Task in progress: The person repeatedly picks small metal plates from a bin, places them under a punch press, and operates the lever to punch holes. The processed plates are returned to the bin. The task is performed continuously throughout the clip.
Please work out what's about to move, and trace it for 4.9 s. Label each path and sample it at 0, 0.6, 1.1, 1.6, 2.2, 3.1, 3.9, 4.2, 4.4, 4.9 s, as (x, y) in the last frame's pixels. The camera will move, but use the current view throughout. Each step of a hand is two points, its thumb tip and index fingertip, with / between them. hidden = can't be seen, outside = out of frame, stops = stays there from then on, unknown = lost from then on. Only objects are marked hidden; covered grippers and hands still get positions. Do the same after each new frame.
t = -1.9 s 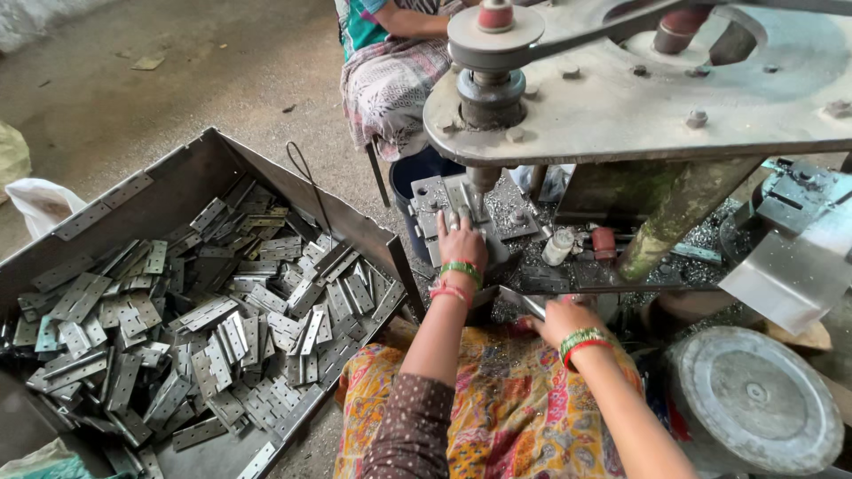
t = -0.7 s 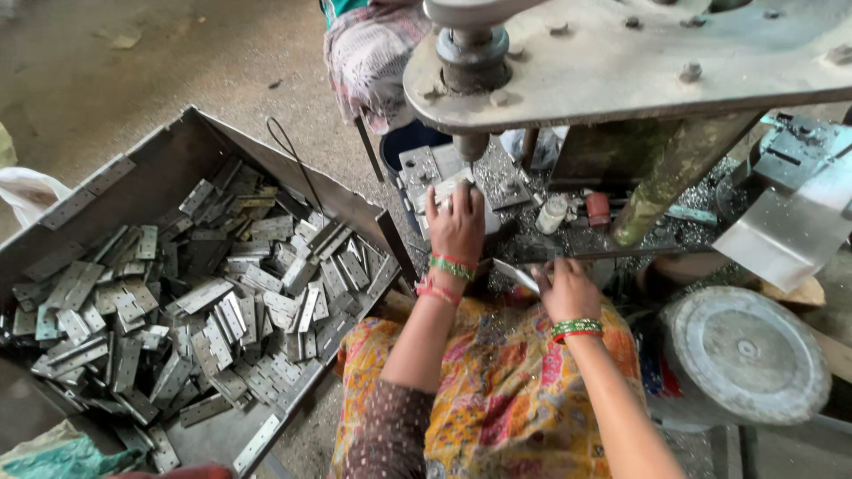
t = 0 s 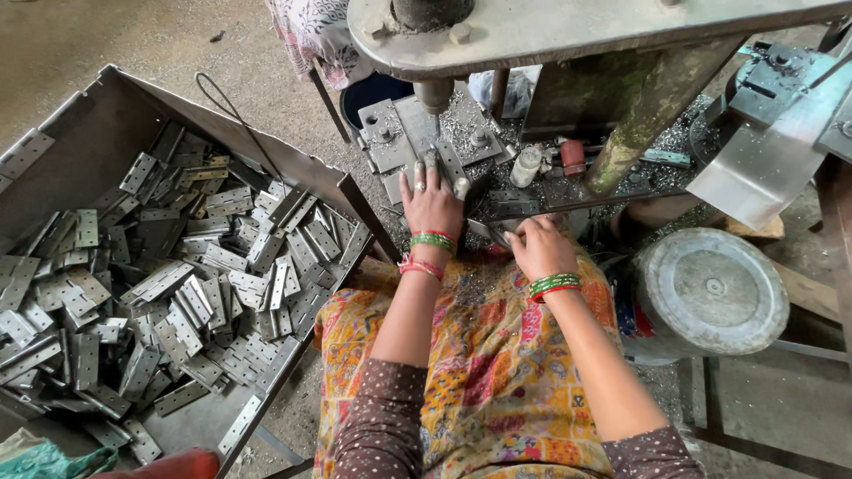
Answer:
metal press lever handle: (495, 236) (499, 262) (497, 250) (496, 244) (497, 259) (494, 247) (505, 241) (510, 241) (507, 238) (502, 245)
steel hinge plate: (441, 162) (431, 157) (425, 159) (427, 156) (420, 151) (418, 127) stops
steel hinge plate: hidden hidden hidden hidden hidden hidden hidden hidden (258, 287) (257, 264)
left hand: (459, 187)/(444, 171) (449, 179)/(437, 165) (441, 176)/(435, 163) (441, 180)/(433, 166) (438, 172)/(434, 169) (431, 166)/(430, 164) (293, 274)/(281, 265) (303, 297)/(283, 276) (282, 293)/(269, 283) (272, 269)/(270, 264)
right hand: (509, 235)/(524, 237) (510, 286)/(524, 263) (507, 274)/(524, 278) (503, 269)/(522, 269) (508, 277)/(522, 275) (501, 271)/(519, 276) (507, 261)/(531, 257) stops

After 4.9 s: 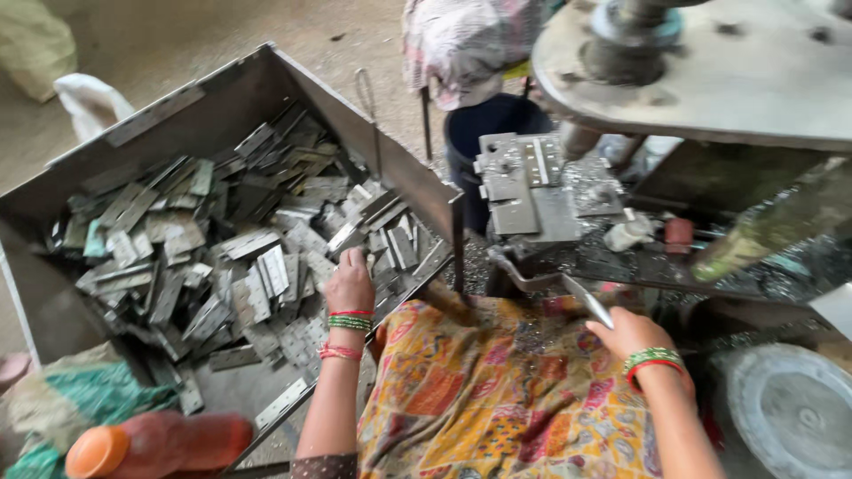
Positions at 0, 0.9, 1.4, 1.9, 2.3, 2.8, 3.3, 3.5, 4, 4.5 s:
steel hinge plate: (349, 253) (549, 211) (544, 201) (533, 189) (536, 169) (535, 156) (589, 242) (578, 257) (538, 211) (558, 213)
left hand: (361, 262)/(360, 256) (552, 235)/(546, 225) (547, 228)/(543, 223) (542, 217)/(540, 210) (538, 209)/(536, 211) (533, 202)/(532, 206) (577, 268)/(574, 263) (592, 261)/(565, 253) (547, 231)/(551, 212) (564, 240)/(551, 216)
right hand: (591, 325)/(615, 328) (586, 320)/(607, 324) (580, 319)/(603, 326) (584, 320)/(597, 328) (582, 336)/(597, 345) (581, 337)/(598, 343) (627, 284)/(642, 289) (624, 286)/(639, 290) (623, 292)/(631, 300) (621, 295)/(628, 302)

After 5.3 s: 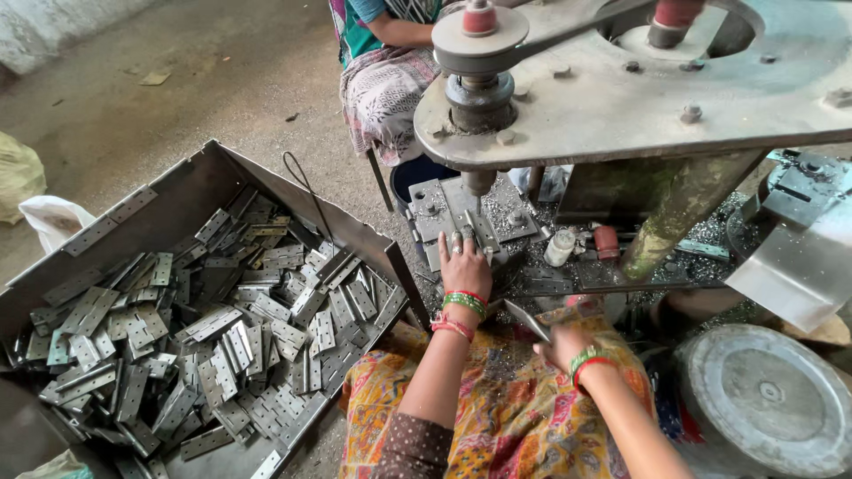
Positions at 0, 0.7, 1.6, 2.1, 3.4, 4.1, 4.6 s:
steel hinge plate: (474, 230) (461, 208) (458, 196) (458, 196) (458, 196) (458, 196) hidden
steel hinge plate: hidden hidden hidden (288, 356) (475, 247) (471, 228) (466, 217)
left hand: (482, 254)/(478, 250) (468, 242)/(468, 242) (454, 272)/(453, 251) (297, 364)/(281, 350) (496, 280)/(475, 256) (477, 261)/(473, 251) (473, 248)/(471, 240)
right hand: (538, 344)/(557, 348) (531, 338)/(550, 337) (536, 345)/(562, 348) (539, 327)/(568, 324) (534, 340)/(555, 335) (538, 354)/(556, 359) (541, 353)/(559, 358)

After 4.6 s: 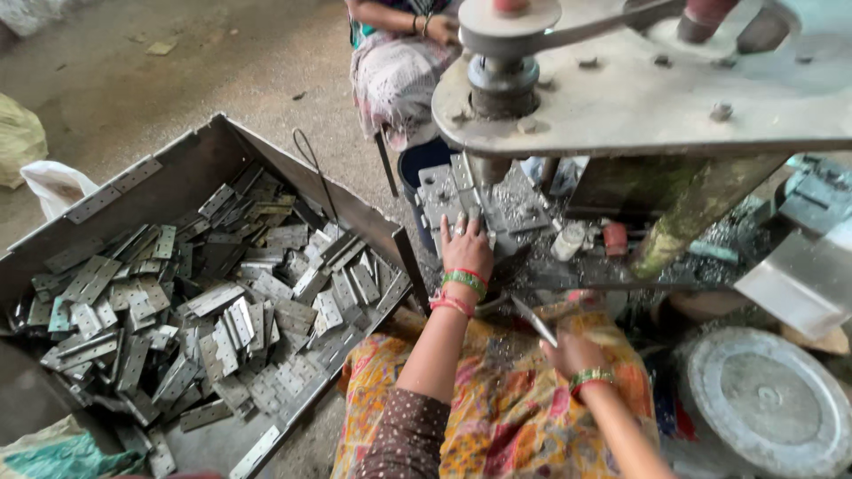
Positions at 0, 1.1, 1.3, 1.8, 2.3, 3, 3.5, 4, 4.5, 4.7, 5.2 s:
metal press lever handle: (534, 321) (537, 319) (529, 303) (534, 307) (537, 305) (533, 332) (535, 326) (534, 325) (532, 318) (536, 316) (537, 322)
steel hinge plate: (475, 208) (467, 182) (469, 196) (490, 231) (457, 228) (487, 232) (483, 215) (475, 209) (473, 197) (477, 192) (471, 194)
left hand: (481, 239)/(479, 230) (475, 227)/(476, 228) (487, 238)/(482, 237) (502, 252)/(497, 248) (476, 258)/(453, 235) (494, 261)/(486, 250) (487, 237)/(485, 232) (483, 236)/(480, 233) (486, 237)/(482, 234) (483, 238)/(481, 235) (491, 237)/(488, 240)
right hand: (541, 348)/(559, 354) (543, 349)/(562, 355) (542, 314)/(564, 319) (552, 294)/(568, 293) (550, 296)/(567, 294) (541, 350)/(557, 354) (545, 347)/(558, 352) (541, 344)/(556, 345) (539, 341)/(558, 344) (544, 346)/(559, 351) (547, 347)/(564, 349)

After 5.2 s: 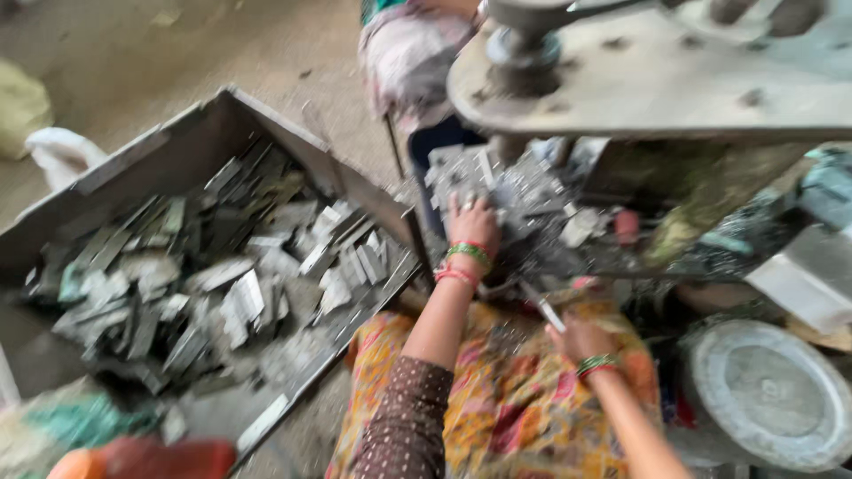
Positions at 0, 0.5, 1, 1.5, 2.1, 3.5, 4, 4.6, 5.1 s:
metal press lever handle: (542, 306) (555, 289) (552, 293) (541, 298) (540, 293) (538, 314) (537, 316) (547, 292) (543, 292)
steel hinge plate: hidden (299, 355) (300, 343) (486, 218) (498, 214) (484, 187) (479, 179) (532, 245) (476, 218)
left hand: (499, 219)/(495, 222) (320, 363)/(313, 339) (322, 353)/(323, 331) (489, 228)/(475, 204) (498, 235)/(494, 223) (485, 214)/(483, 208) (492, 210)/(484, 213) (520, 268)/(515, 253) (502, 220)/(499, 210)
right hand: (551, 331)/(568, 333) (556, 311)/(583, 312) (555, 316)/(580, 317) (544, 321)/(565, 316) (546, 319)/(564, 316) (545, 333)/(558, 342) (545, 338)/(562, 346) (559, 284)/(577, 288) (562, 291)/(577, 296)

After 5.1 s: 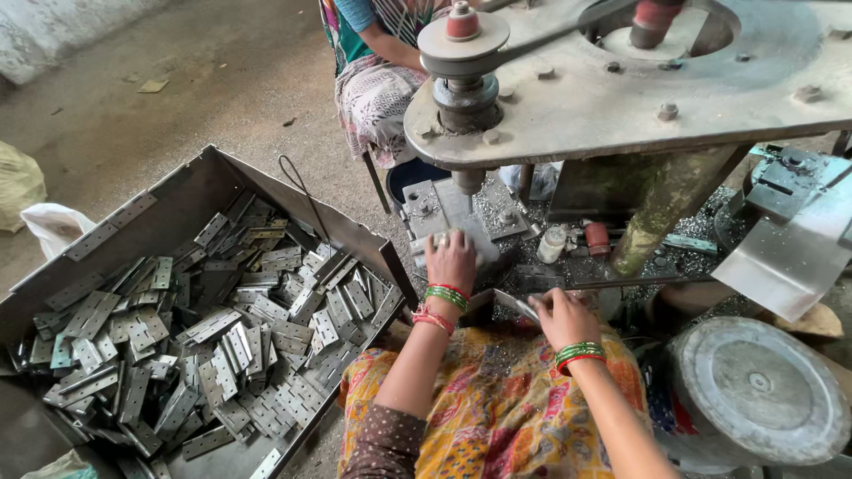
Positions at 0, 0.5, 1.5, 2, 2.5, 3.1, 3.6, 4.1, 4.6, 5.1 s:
metal press lever handle: (516, 305) (517, 306) (514, 306) (514, 305) (517, 311) (516, 310) (535, 320) (544, 310) (547, 313) (532, 316)
steel hinge plate: (439, 241) (452, 244) (464, 229) (457, 221) (457, 217) (448, 201) (455, 197) stops
steel hinge plate: hidden hidden hidden hidden hidden hidden hidden hidden (218, 364) (325, 319)
left hand: (468, 240)/(465, 231) (464, 270)/(454, 247) (469, 251)/(464, 248) (472, 245)/(466, 245) (466, 253)/(466, 249) (462, 234)/(459, 236) (416, 286)/(416, 265) (254, 336)/(209, 342) (236, 376)/(219, 368) (318, 332)/(303, 312)
right hand: (534, 302)/(549, 306) (532, 302)/(549, 306) (524, 336)/(543, 330) (523, 332)/(543, 329) (526, 334)/(546, 337) (521, 335)/(542, 331) (537, 343)/(561, 341) (542, 333)/(568, 336) (549, 336)/(576, 334) (538, 338)/(560, 337)

